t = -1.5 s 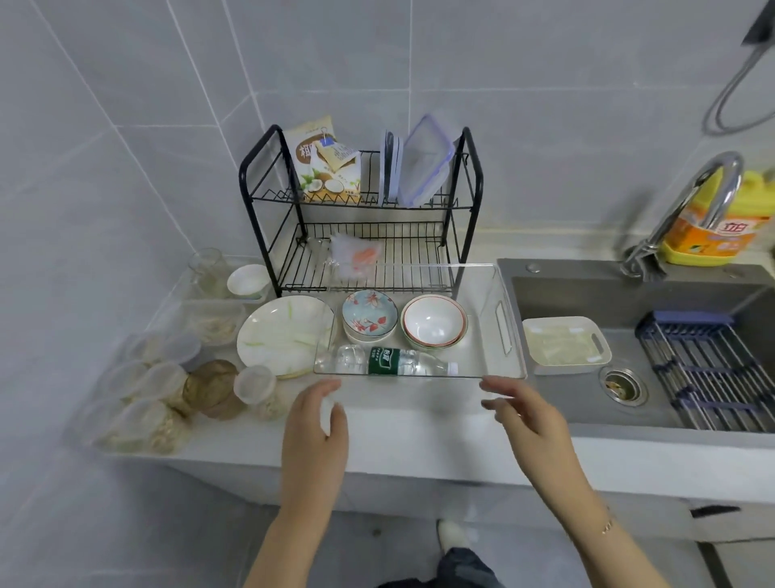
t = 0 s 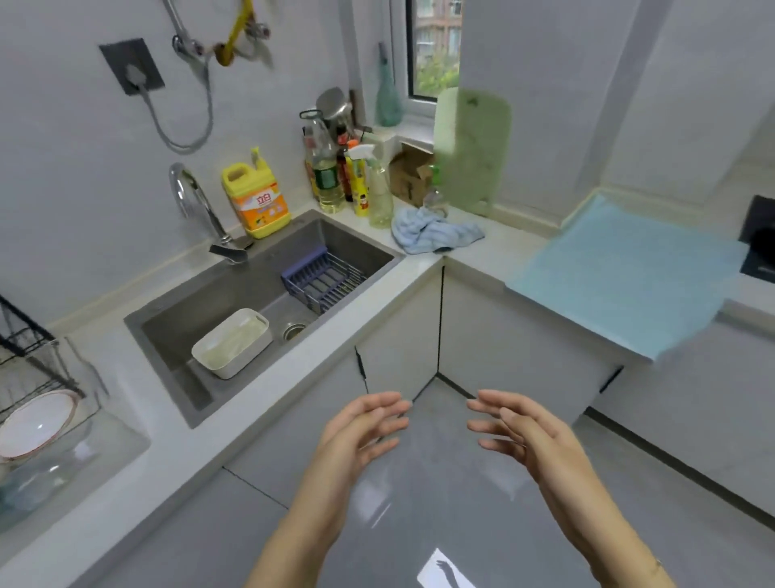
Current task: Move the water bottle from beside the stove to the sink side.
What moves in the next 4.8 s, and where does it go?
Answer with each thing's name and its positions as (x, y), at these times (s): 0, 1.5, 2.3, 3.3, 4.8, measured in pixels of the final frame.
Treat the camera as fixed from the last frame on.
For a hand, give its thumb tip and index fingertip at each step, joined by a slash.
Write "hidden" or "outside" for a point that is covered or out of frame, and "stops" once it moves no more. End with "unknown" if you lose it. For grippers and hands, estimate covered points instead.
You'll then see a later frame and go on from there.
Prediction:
left hand: (381, 413)/(400, 402) outside outside outside outside
right hand: (504, 413)/(480, 401) outside outside outside outside

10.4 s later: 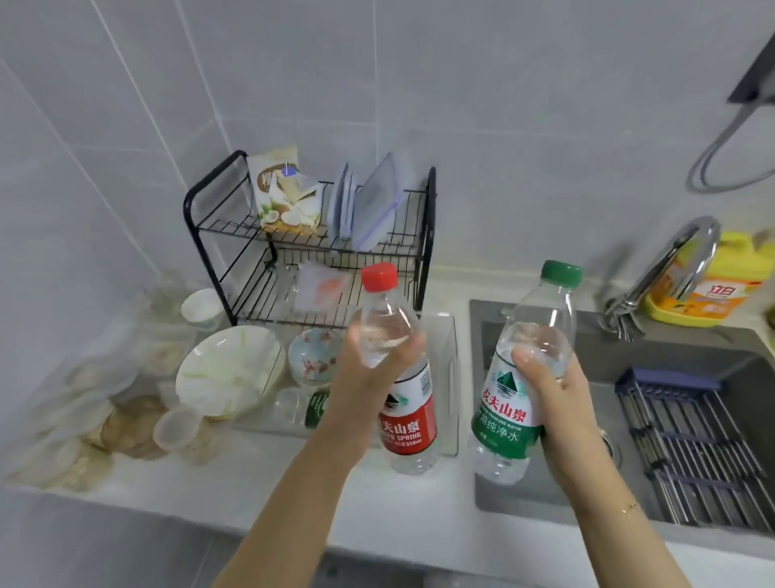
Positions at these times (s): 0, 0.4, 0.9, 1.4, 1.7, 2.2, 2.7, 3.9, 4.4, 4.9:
small red-capped water bottle: (397, 370) (476, 263) (466, 276) (447, 286) (446, 288) (450, 302) (452, 306) stops
small green-capped water bottle: (524, 376) (563, 280) (536, 286) (513, 293) (495, 295) (483, 284) (466, 270) stops
left hand: (428, 340)/(406, 325) (511, 248)/(483, 229) (500, 263)/(475, 255) (473, 280)/(457, 260) (471, 277)/(450, 261) (475, 292)/(459, 272) (475, 298)/(458, 276) (480, 326)/(481, 303) (447, 464)/(451, 434) outside
right hand: (511, 356)/(511, 332) (537, 288)/(559, 263) (517, 293)/(534, 276) (495, 304)/(510, 280) (479, 307)/(490, 285) (468, 293)/(478, 270) (454, 279)/(461, 252) (523, 326)/(517, 308) (539, 468)/(519, 446) outside

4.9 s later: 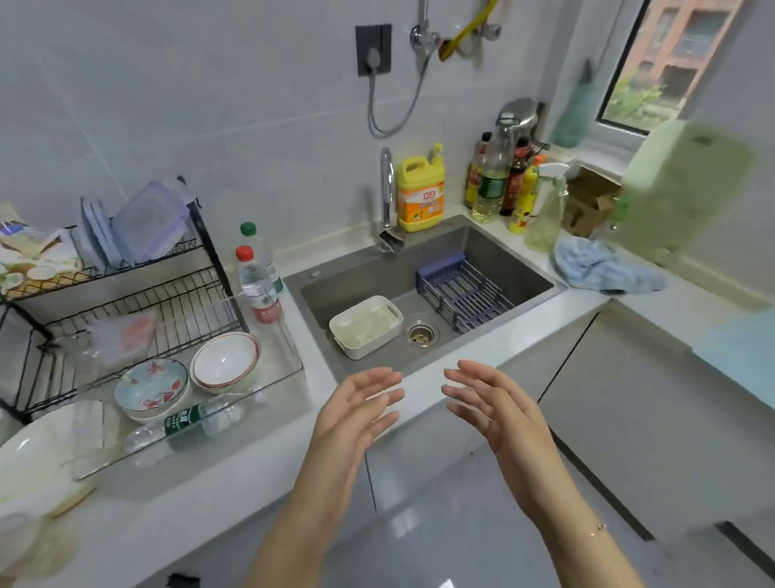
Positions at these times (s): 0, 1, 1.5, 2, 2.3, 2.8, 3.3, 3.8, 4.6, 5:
left hand: (385, 397)/(390, 376) outside outside outside unknown
right hand: (477, 383)/(458, 367) outside outside unknown

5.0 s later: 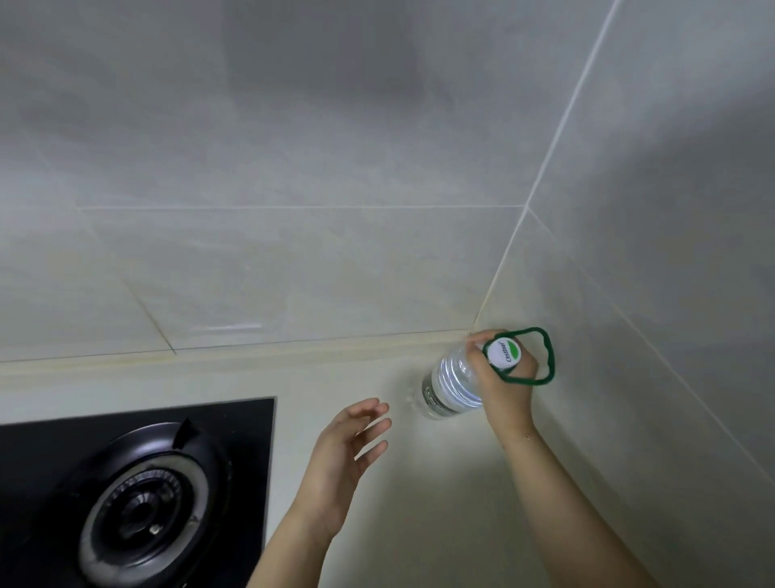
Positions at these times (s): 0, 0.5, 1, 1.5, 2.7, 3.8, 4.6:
large water bottle with green handle: (460, 379) (441, 529) (428, 554) (412, 582) hidden hidden hidden
left hand: (366, 420)/(381, 406) (359, 524)/(358, 509) (322, 570)/(333, 571) outside unknown
right hand: (469, 348)/(469, 346) (509, 461)/(489, 466) (501, 492)/(498, 496) (509, 514)/(504, 511) unknown

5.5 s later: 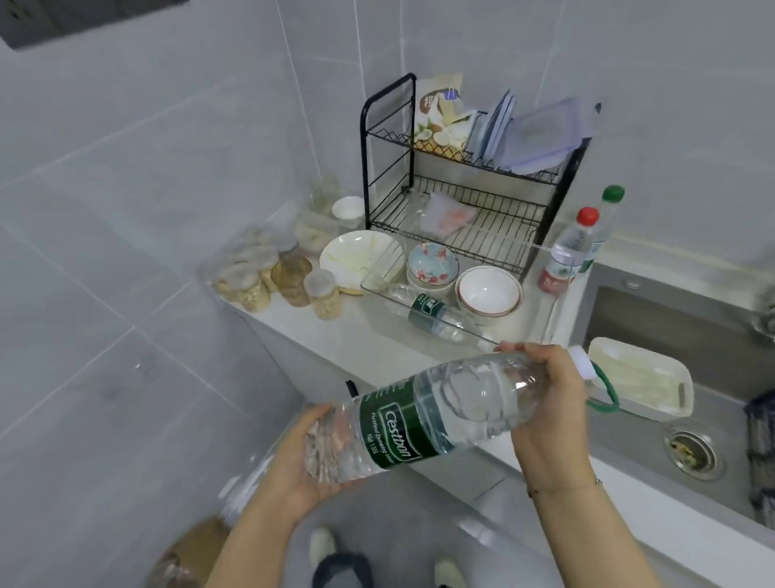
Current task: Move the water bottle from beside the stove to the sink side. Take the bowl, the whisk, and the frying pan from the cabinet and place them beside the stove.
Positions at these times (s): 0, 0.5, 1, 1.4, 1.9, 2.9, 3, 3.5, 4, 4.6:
large water bottle with green handle: (438, 412) (355, 325) (324, 278) (317, 273) (310, 261) (324, 251) (324, 250) (330, 254) stops
small clear lidded plastic cup: (323, 293) (323, 293) (325, 290) (331, 301) (312, 312) (320, 291) (316, 289) (310, 295) stops
left hand: (348, 410)/(364, 426) (286, 322)/(300, 322) (307, 281)/(325, 254) (315, 290)/(337, 271) (290, 302)/(315, 279) (306, 290)/(328, 265) (301, 294)/(315, 262) (304, 291)/(305, 263) (291, 305)/(293, 270) (403, 423)/(422, 402)
right hand: (525, 349)/(516, 347) (389, 263)/(386, 260) (321, 238)/(319, 234) (303, 230)/(308, 235) (299, 213)/(308, 223) (305, 207)/(320, 211) (300, 215)/(324, 207) (312, 256)/(342, 227) (327, 300)/(338, 283) (459, 467)/(465, 441)

